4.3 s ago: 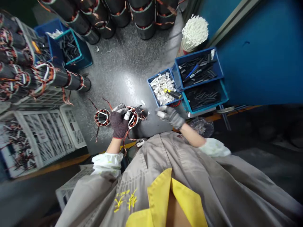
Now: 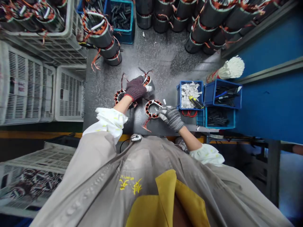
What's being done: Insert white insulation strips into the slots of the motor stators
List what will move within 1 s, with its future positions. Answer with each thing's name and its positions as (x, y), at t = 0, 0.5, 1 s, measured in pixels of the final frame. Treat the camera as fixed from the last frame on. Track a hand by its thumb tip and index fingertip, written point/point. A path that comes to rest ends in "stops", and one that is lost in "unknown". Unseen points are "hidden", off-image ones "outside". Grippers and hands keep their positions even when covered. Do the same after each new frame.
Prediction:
left hand: (149, 89)/(145, 84) (152, 116)/(155, 109) (151, 106)/(151, 100)

